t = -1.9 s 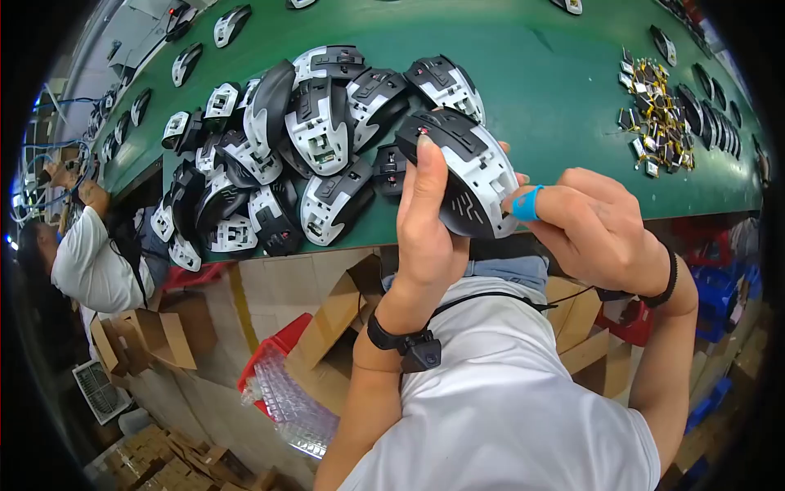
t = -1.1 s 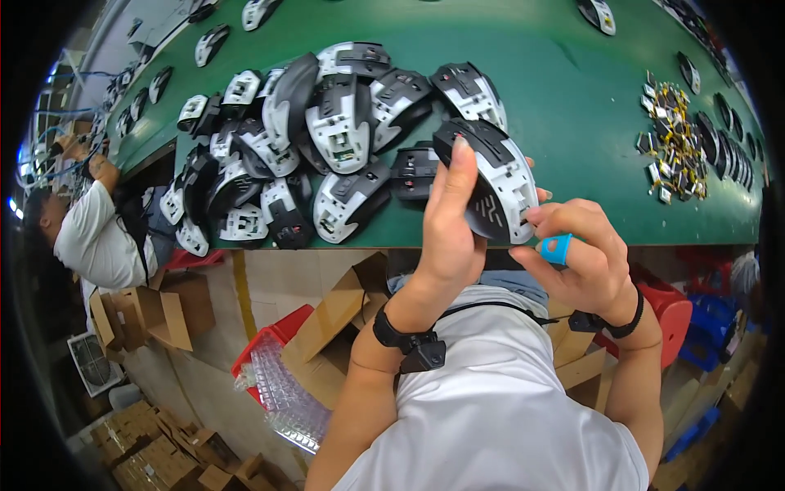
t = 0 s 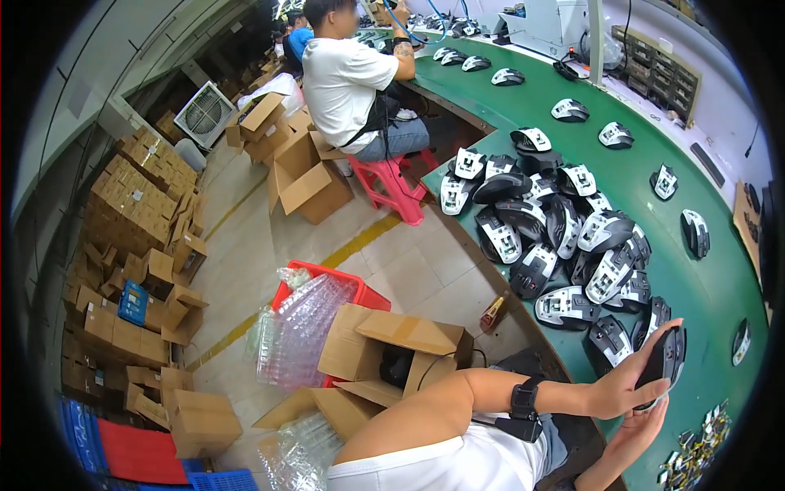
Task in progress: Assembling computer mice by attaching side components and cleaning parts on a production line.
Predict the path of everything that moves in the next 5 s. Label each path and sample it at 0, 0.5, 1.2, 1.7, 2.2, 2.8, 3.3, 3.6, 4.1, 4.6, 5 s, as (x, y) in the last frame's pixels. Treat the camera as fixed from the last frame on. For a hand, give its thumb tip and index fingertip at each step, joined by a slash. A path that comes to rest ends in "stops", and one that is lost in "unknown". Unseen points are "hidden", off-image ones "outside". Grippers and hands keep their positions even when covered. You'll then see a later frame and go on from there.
black and white computer mouse: (662, 366) (659, 367) (660, 349) (663, 356) (675, 333) (671, 304) (667, 318) (680, 333) (677, 338) (675, 341) (678, 360)
small battery with yellow tape and wires: hidden (681, 393) hidden hidden hidden hidden hidden (639, 359) (639, 370) (634, 369) (640, 396)
left hand: (666, 383)/(674, 320) (662, 385)/(673, 322) (672, 321)/(680, 323) (678, 337)/(684, 334) (687, 312)/(691, 302) (670, 284)/(676, 267) (651, 273)/(675, 292) (658, 282)/(689, 306) (658, 299)/(680, 324) (655, 297)/(681, 323) (671, 326)/(685, 350)
right hand: (662, 405)/(661, 384) (672, 406)/(686, 401) (656, 400)/(663, 396) (659, 395)/(667, 395) (676, 378)/(681, 372) (673, 364)/(688, 350) (650, 373)/(664, 357) (657, 398)/(673, 380) (643, 397)/(656, 379) (638, 408)/(650, 388) (637, 409)/(691, 375)

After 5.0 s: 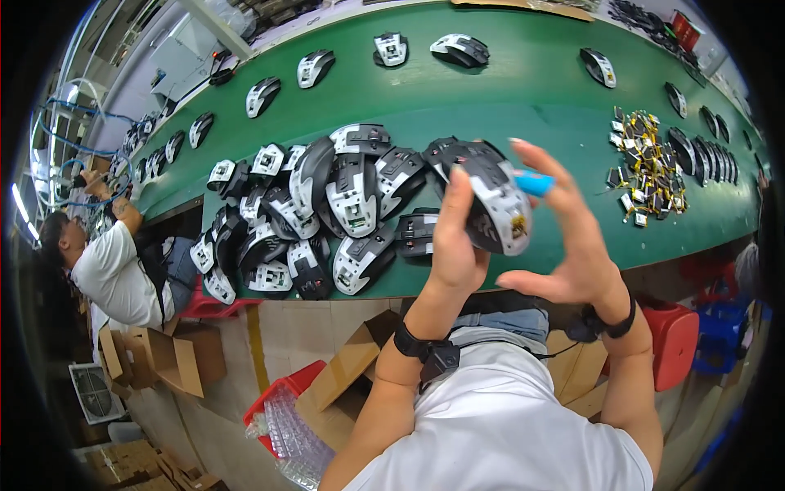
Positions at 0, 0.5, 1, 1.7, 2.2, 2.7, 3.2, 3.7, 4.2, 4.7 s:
black and white computer mouse: (483, 194) (521, 107) (565, 78) stops
black and white computer mouse: (460, 50) (460, 50) (464, 55) (540, 283) (522, 257) (491, 236) (475, 241) (472, 237) (467, 240) (465, 231)
small battery with yellow tape and wires: (518, 225) (548, 149) (568, 81) stops
left hand: (444, 171)/(496, 158) (529, 260)/(537, 224) (523, 273)/(529, 251) (524, 265)/(560, 246) (506, 245)/(532, 220) (490, 293)/(452, 173) (475, 281)/(436, 181) (462, 250)/(444, 165) (459, 237)/(456, 174) (460, 221)/(452, 176)
right hand: (508, 267)/(522, 181) (527, 128)/(512, 89) (463, 61)/(473, 26) (599, 227)/(602, 188) (601, 192)/(608, 185) (544, 235)/(539, 239) (531, 233)/(545, 223) (520, 259)/(536, 256) (514, 269)/(513, 269) (519, 264)/(520, 261)

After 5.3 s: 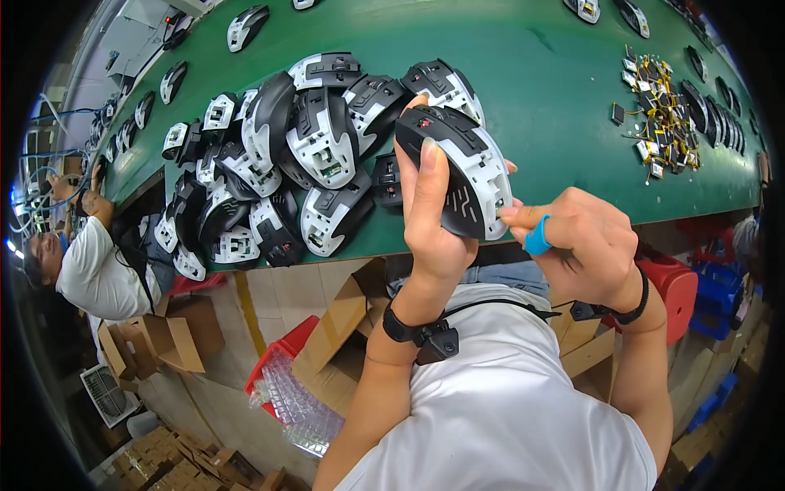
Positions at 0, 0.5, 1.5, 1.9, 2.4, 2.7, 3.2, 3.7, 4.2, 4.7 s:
black and white computer mouse: (457, 171) (461, 168) (466, 167) (463, 165) (464, 162) (460, 159) (479, 162) stops
left hand: (409, 147)/(432, 100) (433, 140)/(433, 98) (427, 133)/(445, 96) (426, 129)/(443, 97) (419, 132)/(461, 102) (423, 118)/(443, 98) (449, 123)/(483, 109) (441, 115)/(479, 111) (439, 115)/(460, 111) (437, 117)/(461, 115)
right hand: (542, 225)/(542, 233) (531, 221)/(537, 224) (530, 211)/(542, 207) (533, 214)/(538, 221) (539, 207)/(545, 208) (526, 217)/(536, 219) (535, 243)/(552, 242) (537, 216)/(558, 224) (535, 213)/(547, 221) (538, 213)/(545, 221)

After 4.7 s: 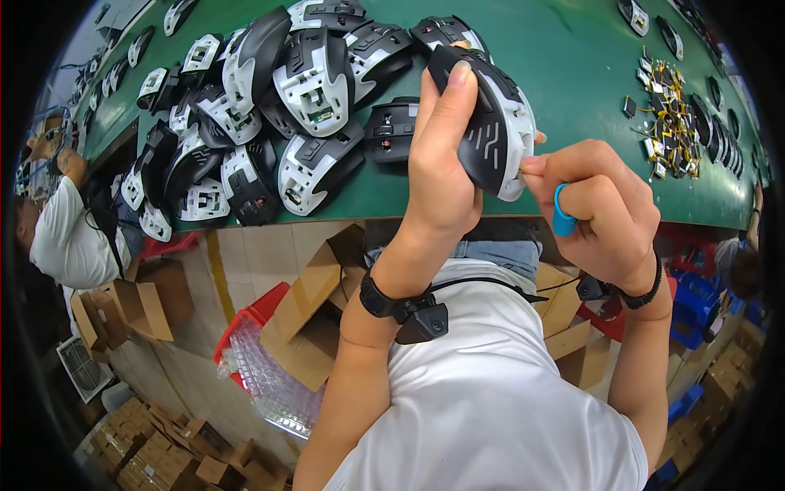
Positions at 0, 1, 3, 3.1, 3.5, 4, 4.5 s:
black and white computer mouse: (489, 122) (479, 124) (497, 131) (497, 130) (506, 130) (506, 131) (495, 137)
left hand: (456, 66)/(481, 70) (448, 69)/(467, 67) (472, 80)/(489, 67) (472, 80)/(490, 66) (467, 78)/(503, 65) (487, 75)/(500, 70) (467, 85)/(495, 81)
right hand: (553, 189)/(565, 198) (549, 190)/(553, 193) (544, 185)/(565, 191) (542, 184)/(565, 193) (554, 184)/(573, 190) (564, 196)/(574, 205) (557, 210)/(566, 223)

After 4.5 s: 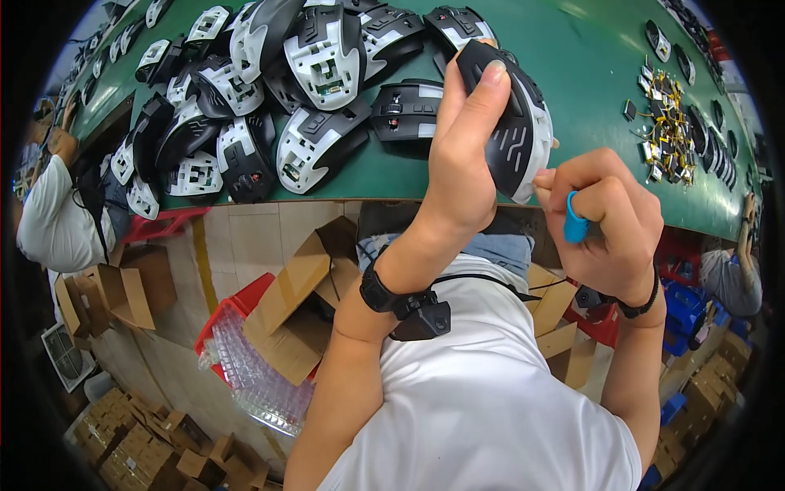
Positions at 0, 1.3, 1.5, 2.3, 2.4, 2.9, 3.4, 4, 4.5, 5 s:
black and white computer mouse: (509, 120) (519, 126) (505, 124) (516, 125) (532, 128) (500, 115) (509, 116) (518, 127) (487, 99) (478, 90)
small battery with yellow tape and wires: hidden (545, 216) (547, 198) (549, 141) (554, 141) (537, 161) (544, 160) (544, 169) (540, 138) (522, 118)
left hand: (486, 66)/(511, 66) (473, 58)/(533, 76) (458, 63)/(505, 73) (503, 122)/(471, 36) (525, 149)/(486, 39) (448, 58)/(492, 38) (451, 61)/(497, 45) (476, 65)/(520, 56) (445, 66)/(456, 18) (406, 59)/(463, 19)
right hand: (565, 197)/(577, 208) (558, 193)/(592, 222) (580, 213)/(614, 218) (556, 148)/(545, 123) (557, 150)/(546, 122) (567, 196)/(578, 173) (571, 190)/(583, 175) (550, 186)/(579, 164) (545, 167)/(575, 149) (554, 186)/(550, 139)

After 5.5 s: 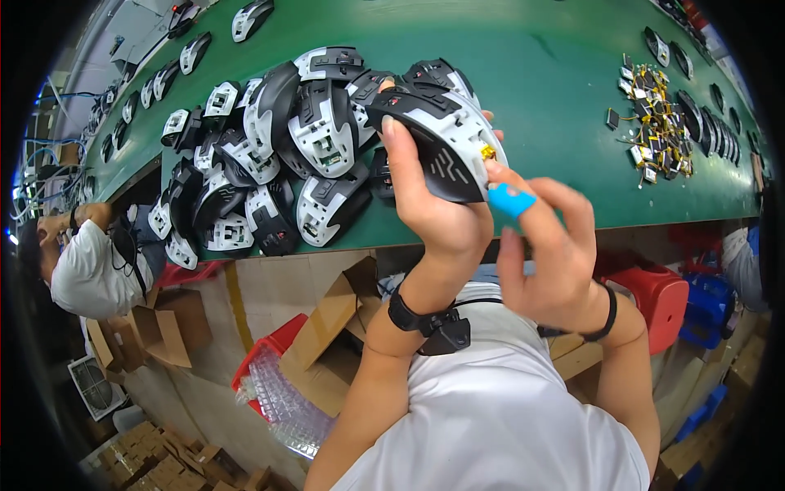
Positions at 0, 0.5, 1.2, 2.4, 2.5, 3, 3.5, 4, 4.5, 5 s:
black and white computer mouse: (442, 142) (453, 155) (446, 140) (489, 139) (539, 129) (640, 10) (641, 16) (642, 23) stops
black and white computer mouse: hidden outside outside outside outside outside outside (530, 12) (526, 139) (496, 185)
small battery with yellow tape and wires: (488, 152) (495, 172) (488, 161) (557, 176) (618, 176) (642, 87) (646, 50) (647, 31) stops
left hand: (381, 130)/(430, 84) (401, 128)/(446, 91) (382, 119)/(419, 75) (417, 125)/(431, 77) (474, 123)/(454, 55) (515, 227)/(528, 207) (516, 224)/(526, 209) (501, 212)/(509, 199) (465, 163)/(495, 136) (457, 154)/(508, 144)
right hand: (523, 226)/(506, 193) (522, 217)/(513, 193) (511, 233)/(512, 202) (536, 210)/(588, 131) (523, 193)/(558, 107) (602, 2)/(628, 9) outside (517, 9)/outside (521, 191)/(515, 108) (652, 173)/(660, 162)

